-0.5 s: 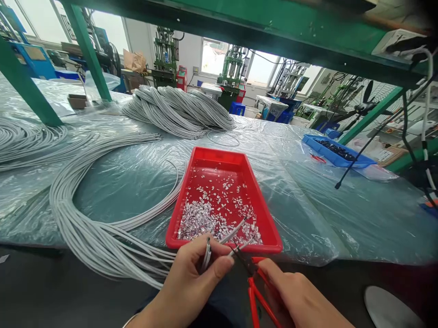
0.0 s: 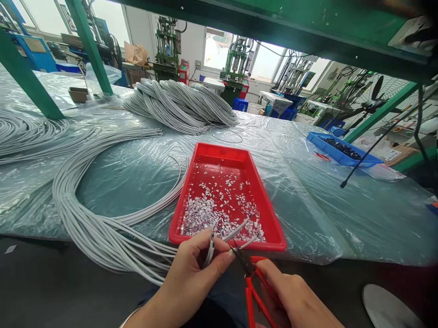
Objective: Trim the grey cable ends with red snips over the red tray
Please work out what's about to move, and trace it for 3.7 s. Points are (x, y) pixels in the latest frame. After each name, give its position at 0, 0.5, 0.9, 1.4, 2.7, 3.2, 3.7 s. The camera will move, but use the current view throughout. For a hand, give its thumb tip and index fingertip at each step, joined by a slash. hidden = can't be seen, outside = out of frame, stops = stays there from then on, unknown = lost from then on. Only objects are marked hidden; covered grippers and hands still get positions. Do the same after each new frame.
red-handled snips: hidden (269, 260) (272, 244) (268, 251) (248, 245) (249, 249) (250, 253)
bundle of grey cables: (73, 220) (72, 218) (75, 219) (78, 212) (85, 206) stops
left hand: (234, 250)/(225, 263) (220, 241)/(214, 257) (242, 259)/(232, 268) (232, 255)/(230, 275) (222, 232)/(222, 242) (225, 230)/(224, 229) (227, 234)/(226, 230)

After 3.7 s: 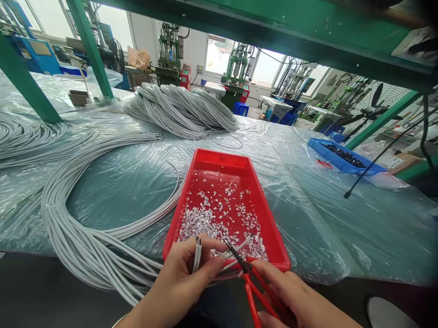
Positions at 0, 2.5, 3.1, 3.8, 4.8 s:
red-handled snips: (251, 279) hidden (247, 251) (266, 271) (260, 261)
bundle of grey cables: (64, 230) (54, 239) (66, 229) (64, 228) (63, 225)
left hand: (226, 257)/(225, 251) (214, 274)/(208, 280) (241, 286)/(229, 298) (228, 267)/(228, 280) (221, 259)/(227, 269)

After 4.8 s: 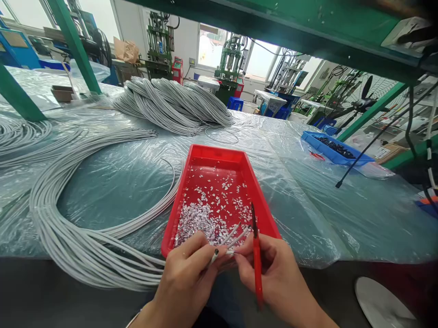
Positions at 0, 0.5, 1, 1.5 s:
bundle of grey cables: (53, 226) (53, 223) (57, 216) (62, 215)
left hand: (219, 251)/(226, 260) (229, 257)/(231, 273) (224, 254)/(223, 267) (216, 255)/(233, 261)
right hand: (228, 263)/(241, 264) (229, 254)/(234, 253) (231, 251)/(230, 252) (235, 270)/(252, 275)

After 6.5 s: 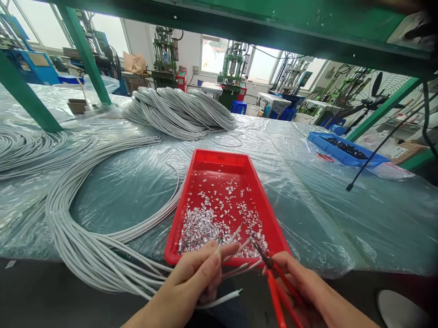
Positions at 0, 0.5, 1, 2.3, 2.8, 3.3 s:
red-handled snips: hidden hidden (262, 298) (266, 222) (263, 250) (260, 278)
bundle of grey cables: (66, 232) (56, 239) (50, 243) (53, 235) (62, 232) (63, 234)
left hand: (222, 251)/(240, 250) (234, 271)/(234, 286) (224, 276)/(222, 302) (220, 246)/(223, 241) (230, 258)/(234, 254) (229, 262)/(235, 255)

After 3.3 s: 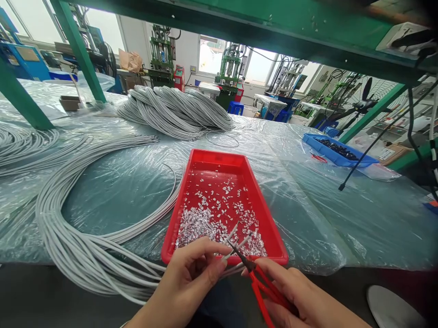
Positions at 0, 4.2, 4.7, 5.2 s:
bundle of grey cables: (58, 233) (56, 244) (58, 238) (56, 236)
left hand: (227, 260)/(232, 253) (233, 269)/(226, 274) (225, 249)/(219, 270) (219, 247)/(210, 265)

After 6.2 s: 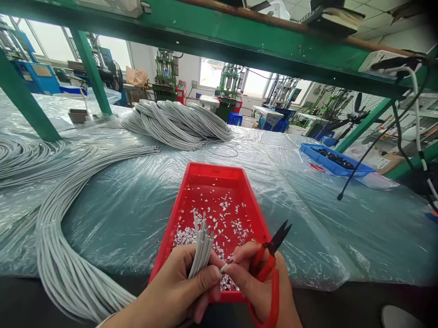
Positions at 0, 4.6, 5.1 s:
bundle of grey cables: (53, 248) (70, 249) (73, 247)
left hand: (225, 266)/(224, 275) (234, 280)/(218, 285) (233, 279)/(218, 286)

